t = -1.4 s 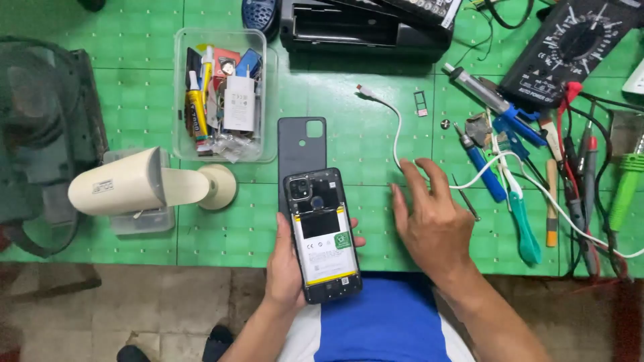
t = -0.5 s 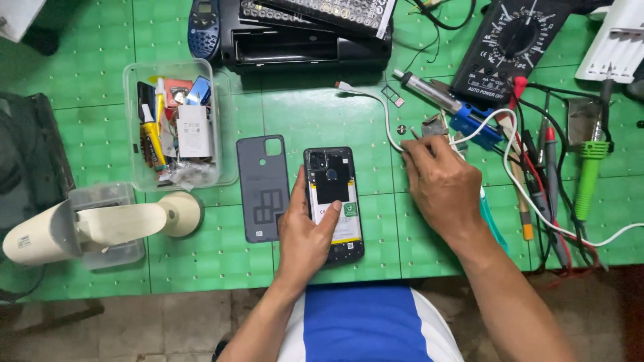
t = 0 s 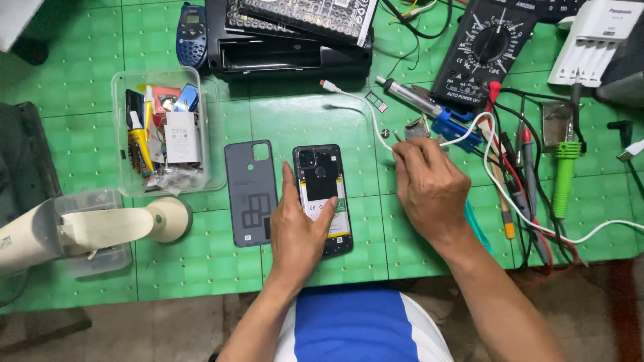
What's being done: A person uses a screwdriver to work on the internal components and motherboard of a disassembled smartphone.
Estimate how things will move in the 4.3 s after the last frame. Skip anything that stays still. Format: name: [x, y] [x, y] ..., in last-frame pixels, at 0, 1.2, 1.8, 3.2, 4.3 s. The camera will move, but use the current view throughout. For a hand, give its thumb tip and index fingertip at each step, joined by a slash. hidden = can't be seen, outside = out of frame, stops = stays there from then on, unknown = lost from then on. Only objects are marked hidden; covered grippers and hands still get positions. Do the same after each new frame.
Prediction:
white USB cable: [491, 119] [490, 170] [490, 172] [476, 171] [476, 171]
blue precision screwdriver: [399, 138] [399, 138] [399, 138] [366, 144] [305, 88]
left hand: [335, 205]/[285, 167] [341, 208]/[292, 166] [348, 214]/[295, 171] [285, 258]/[284, 249] [297, 249]/[292, 232]
right hand: [397, 150]/[395, 151] [563, 61]/[572, 60] [574, 100]/[587, 70] [383, 139]/[391, 124] [343, 114]/[342, 104]

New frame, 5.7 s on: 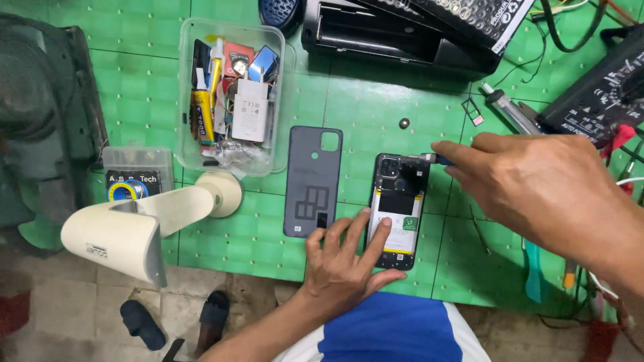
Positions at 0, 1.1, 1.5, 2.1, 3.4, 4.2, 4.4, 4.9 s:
blue precision screwdriver: [443, 159] [483, 114] [419, 151] [402, 154] hidden hidden hidden hidden
right hand: [460, 173]/[444, 141] [483, 121]/[488, 98] [432, 148]/[474, 164] [459, 138]/[461, 171] [417, 152]/[422, 167] [403, 148]/[420, 154] [431, 146]/[416, 151] [433, 144]/[419, 156]

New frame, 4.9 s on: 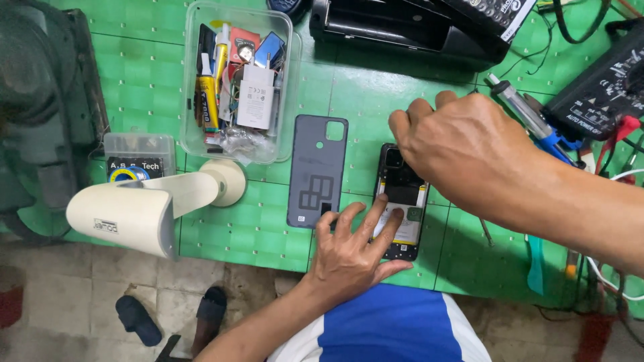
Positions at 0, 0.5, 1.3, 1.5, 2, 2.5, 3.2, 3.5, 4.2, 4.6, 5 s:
blue precision screwdriver: hidden hidden [446, 116] [471, 112] [466, 138] [424, 148] [422, 146] hidden hidden hidden hidden
left hand: [417, 263]/[396, 214] [418, 266]/[397, 213] [411, 117]/[398, 124] [414, 109]/[408, 107] [388, 166]/[387, 147] [425, 238]/[400, 194] stops
right hand: [441, 131]/[428, 143] [456, 135]/[445, 145] [445, 115]/[492, 123] [469, 113]/[523, 122] [470, 145]/[502, 141] [464, 140]/[469, 158] [459, 139]/[464, 155] [478, 141]/[466, 156] [435, 143]/[429, 151] [463, 150]/[454, 178] [453, 138]/[436, 142]

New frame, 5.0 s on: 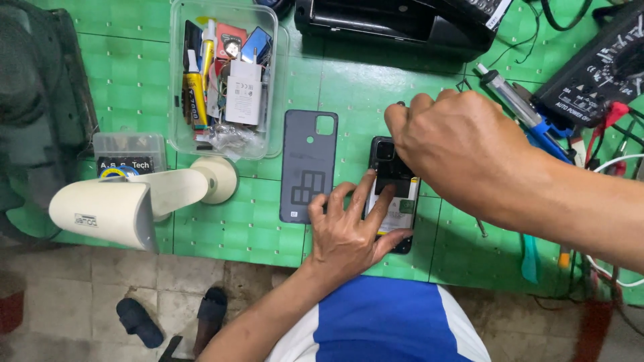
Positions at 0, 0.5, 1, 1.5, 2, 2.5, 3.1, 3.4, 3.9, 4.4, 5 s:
blue precision screwdriver: hidden hidden hidden [423, 136] [462, 133] [487, 154] [478, 163] [468, 156] [452, 148] hidden hidden
left hand: [415, 229]/[389, 188] [416, 229]/[389, 188] [411, 224]/[384, 189] [383, 158]/[381, 142] [405, 145]/[402, 133] [411, 106]/[412, 93] [412, 231]/[392, 194] [415, 260]/[390, 205] [413, 255]/[389, 198] [414, 254]/[384, 201] [413, 255]/[383, 201]
right hand: [441, 129]/[425, 133] [443, 128]/[429, 133] [444, 127]/[436, 135] [461, 128]/[444, 128] [449, 140]/[471, 122] [474, 161]/[503, 153] [471, 168]/[482, 158] [465, 157]/[478, 155] [458, 151]/[488, 164] [441, 148]/[459, 163] [469, 141]/[461, 164]

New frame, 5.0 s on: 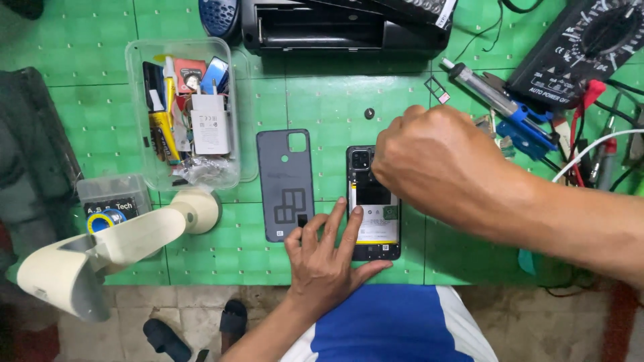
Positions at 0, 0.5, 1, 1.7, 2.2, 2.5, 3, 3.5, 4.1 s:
blue precision screwdriver: hidden hidden hidden hidden hidden hidden hidden [405, 141] [424, 114]
left hand: [396, 262]/[358, 211] [390, 265]/[352, 211] [389, 263]/[355, 212] [387, 266]/[355, 213] [389, 268]/[355, 213] [388, 265]/[355, 214] [388, 265]/[355, 213] [371, 166]/[355, 145] [359, 104]/[358, 117]
right hand: [433, 143]/[428, 167] [446, 127]/[447, 155] [459, 134]/[432, 147] [437, 137]/[436, 159] [395, 153]/[443, 161] [389, 153]/[439, 173] [443, 137]/[419, 149] [413, 145]/[430, 130] [431, 120]/[453, 106]

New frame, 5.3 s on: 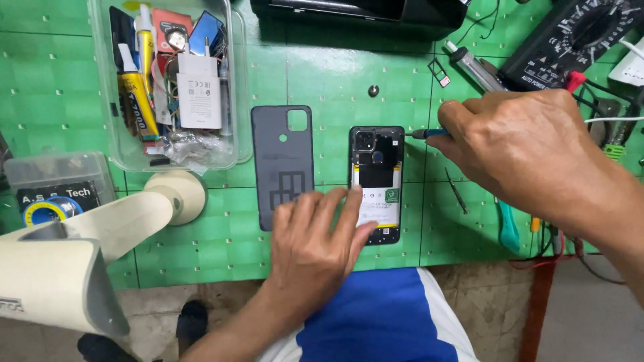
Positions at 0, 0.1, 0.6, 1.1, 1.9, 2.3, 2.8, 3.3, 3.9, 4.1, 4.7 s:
blue precision screwdriver: [433, 134] [432, 134] [423, 134] [414, 135] [433, 133] [432, 135] [434, 136] [425, 135] [430, 140] [430, 140] [436, 136]
left hand: [380, 218]/[358, 190] [388, 248]/[366, 214] [383, 246]/[366, 212] [384, 247]/[366, 212] [382, 245]/[363, 211] [381, 245]/[362, 213] [382, 245]/[362, 212] [381, 244]/[362, 214] [381, 245]/[363, 213] [380, 245]/[363, 213] [379, 187]/[364, 166]
right hand: [438, 139]/[473, 134] [439, 139]/[472, 137] [427, 132]/[467, 139] [430, 126]/[462, 151] [424, 135]/[483, 135] [418, 149]/[468, 132] [431, 146]/[463, 126] [419, 137]/[479, 155] [411, 147]/[469, 153] [431, 153]/[459, 138] [459, 126]/[463, 129]

